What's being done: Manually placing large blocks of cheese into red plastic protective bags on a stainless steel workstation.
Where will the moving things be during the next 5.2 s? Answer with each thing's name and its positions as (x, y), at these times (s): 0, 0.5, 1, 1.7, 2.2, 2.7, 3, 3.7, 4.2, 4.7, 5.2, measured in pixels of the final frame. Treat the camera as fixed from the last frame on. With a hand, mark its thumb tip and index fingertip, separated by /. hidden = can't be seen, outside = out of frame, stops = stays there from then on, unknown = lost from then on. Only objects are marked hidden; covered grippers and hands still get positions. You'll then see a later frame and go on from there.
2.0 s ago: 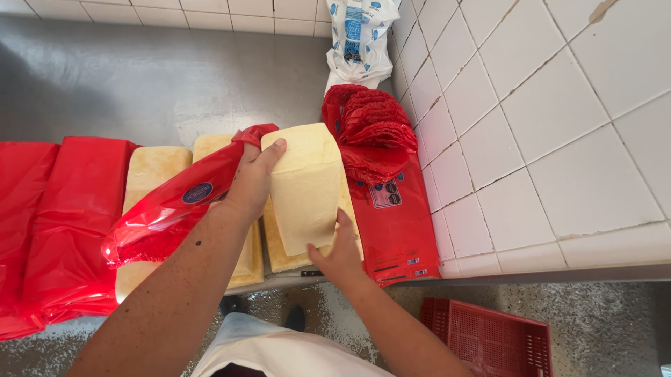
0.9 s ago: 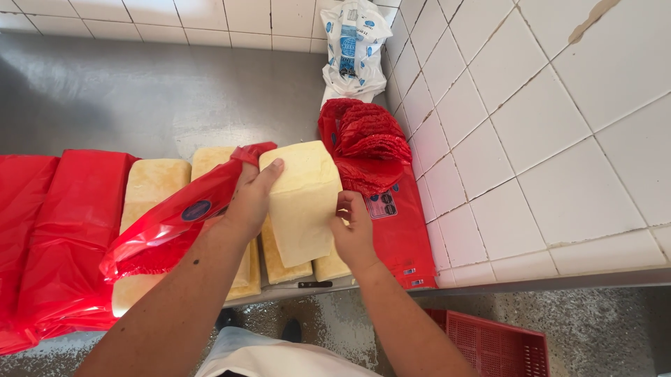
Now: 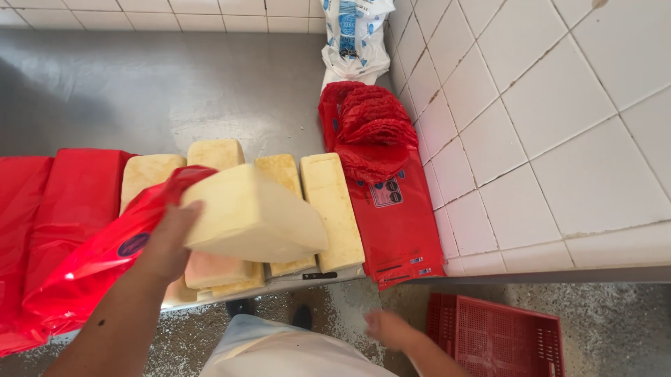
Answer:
pale yellow cheese block: (252, 217) (339, 215) (324, 230) (313, 228) (310, 239) hidden hidden hidden hidden hidden hidden
red plastic bag: (110, 257) (253, 123) (296, 162) (320, 154) (319, 177) (321, 190) (318, 197) (209, 219) (93, 235) (83, 222) (73, 208)
left hand: (200, 203)/(208, 189) (372, 198)/(339, 174) (316, 233)/(324, 191) (297, 209)/(272, 211) (285, 242)/(271, 230) (303, 249)/(285, 181) (302, 251)/(297, 192) (137, 277)/(127, 227) (34, 255)/outside unknown
right hand: (365, 330)/(366, 317) (413, 196)/(401, 175) (388, 225)/(374, 217) (352, 199)/(374, 192) (343, 234)/(344, 224) (339, 235)/(344, 181) (315, 245)/(314, 207) (190, 242)/(164, 249) (52, 333)/(52, 313) (381, 212)/(385, 208) (407, 221)/(404, 219)

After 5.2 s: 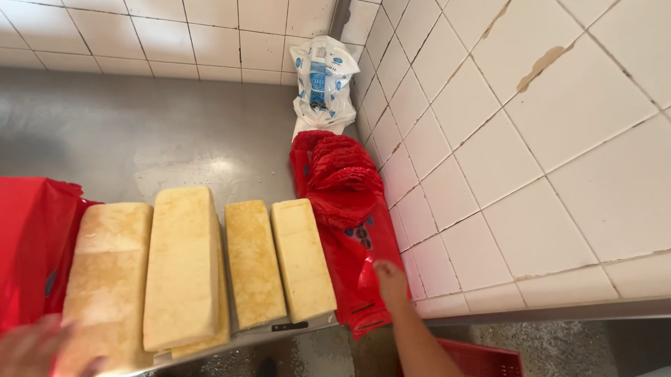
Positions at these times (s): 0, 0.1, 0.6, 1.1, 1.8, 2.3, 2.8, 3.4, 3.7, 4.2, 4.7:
pale yellow cheese block: (182, 267) (182, 267) (182, 267) (182, 267) (182, 267) (182, 267) (182, 267) (181, 259) (180, 263) (222, 250) (265, 311)
red plastic bag: (362, 267) (365, 267) (287, 322) (310, 299) (299, 329) (237, 362) outside outside outside outside outside
left hand: (99, 369)/(106, 358) (151, 355)/(134, 319) (270, 344)/(275, 323) (277, 372)/(273, 352) (259, 359)/(247, 357) outside/(222, 361) (11, 334)/outside (15, 353)/outside (17, 359)/outside (27, 371)/outside (130, 366)/outside
right hand: (377, 266)/(374, 264) (398, 249)/(396, 247) (308, 291)/(317, 299) (290, 368)/(289, 348) (332, 309)/(347, 316) (304, 323)/(295, 346) (249, 293)/(243, 301) (180, 190)/(213, 187) (192, 199)/(213, 190) (251, 295)/(262, 231) (302, 359)/(305, 335)

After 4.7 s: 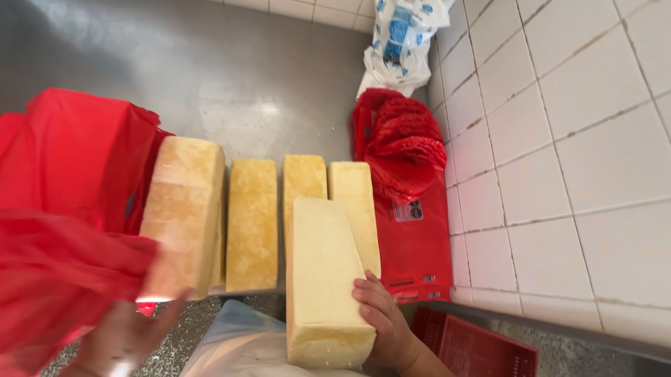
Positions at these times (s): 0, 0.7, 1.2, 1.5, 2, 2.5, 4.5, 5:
pale yellow cheese block: (327, 281) (324, 292) (349, 229) (346, 211) (340, 204) (356, 255) hidden hidden
red plastic bag: (63, 278) (205, 330) (279, 227) (273, 239) (278, 230) (293, 221) (366, 304) (348, 228)
left hand: (190, 298)/(137, 329) (304, 358)/(293, 268) (373, 216)/(344, 177) (352, 172)/(325, 145) (342, 148)/(326, 127) (355, 267)/(351, 208) (332, 316)/(315, 216) (321, 271)/(317, 198)
right hand: (354, 332)/(363, 312) (334, 357)/(354, 323) (355, 253)/(392, 182) (382, 276)/(384, 258) (374, 376)/(358, 360) (398, 265)/(406, 239) outside/(423, 277) unknown

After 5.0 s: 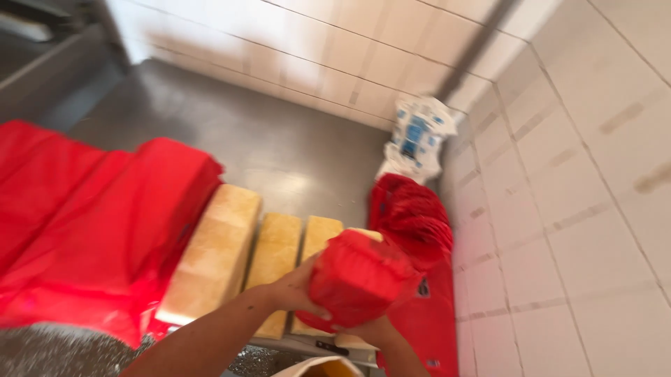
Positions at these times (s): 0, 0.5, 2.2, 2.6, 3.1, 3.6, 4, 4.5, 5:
red plastic bag: (356, 278) (198, 231) (154, 212) stops
red plastic bag: hidden hidden (418, 317) (415, 309) (348, 328) (351, 329) (297, 328) outside outside
left hand: (327, 316)/(332, 251) (157, 290)/(143, 213) unknown

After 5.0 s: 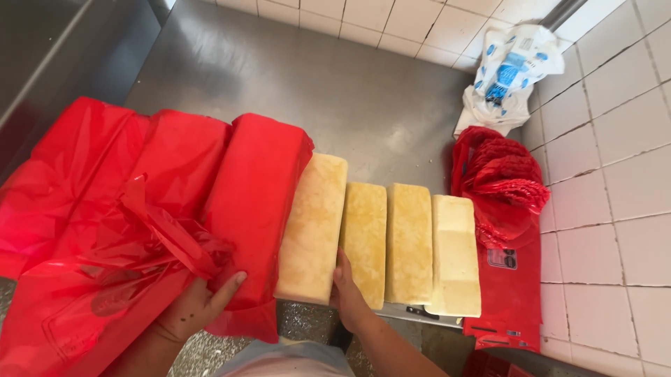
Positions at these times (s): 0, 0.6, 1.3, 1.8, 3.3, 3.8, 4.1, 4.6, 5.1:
mottled yellow cheese block: (312, 227) (359, 263) (361, 238) (452, 292) (418, 302) (396, 282) (413, 301) (393, 316) (399, 315)
red plastic bag: (110, 288) (189, 280) (231, 259) (357, 203) (329, 192) (410, 208) (412, 249) (395, 234) (394, 240)
left hand: (246, 279)/(227, 250) (353, 254)/(342, 218) (343, 185)/(331, 190) (500, 285)/(461, 248) (418, 289)/(411, 249) (380, 254)/(360, 245) (374, 329)/(366, 287) (363, 318)/(351, 308) (373, 299)/(353, 303)
right hand: (332, 270)/(337, 251) (460, 281)/(409, 263) (442, 309)/(438, 295) (506, 273)/(495, 242) (399, 229)/(397, 190) (445, 267)/(443, 246) (456, 327)/(453, 278) (438, 312)/(432, 299) (474, 299)/(477, 268)

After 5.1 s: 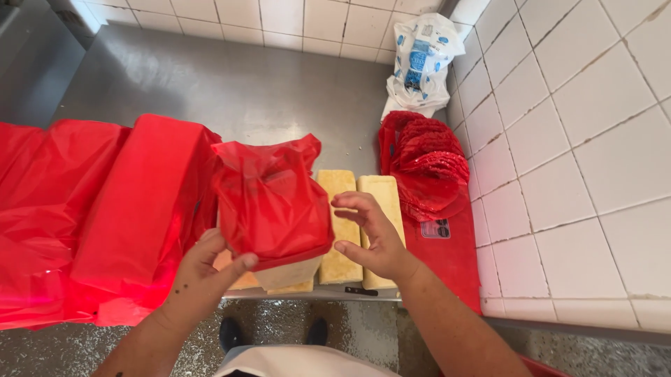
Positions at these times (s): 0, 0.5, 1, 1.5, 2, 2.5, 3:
red plastic bag: (273, 204) (269, 205) (266, 206) (267, 207) (266, 209) (270, 212) (286, 226)
left hand: (255, 260)/(236, 267) (253, 254)/(230, 270) (251, 257)/(226, 274) (252, 259)/(232, 273) (252, 258)/(231, 274) (262, 292)/(249, 276) (254, 300)/(262, 288)
right hand: (336, 242)/(334, 213) (319, 266)/(328, 264) (346, 278)/(348, 282) (334, 263)/(331, 265) (367, 313)/(388, 330) (335, 256)/(330, 238) (327, 281)/(313, 267)

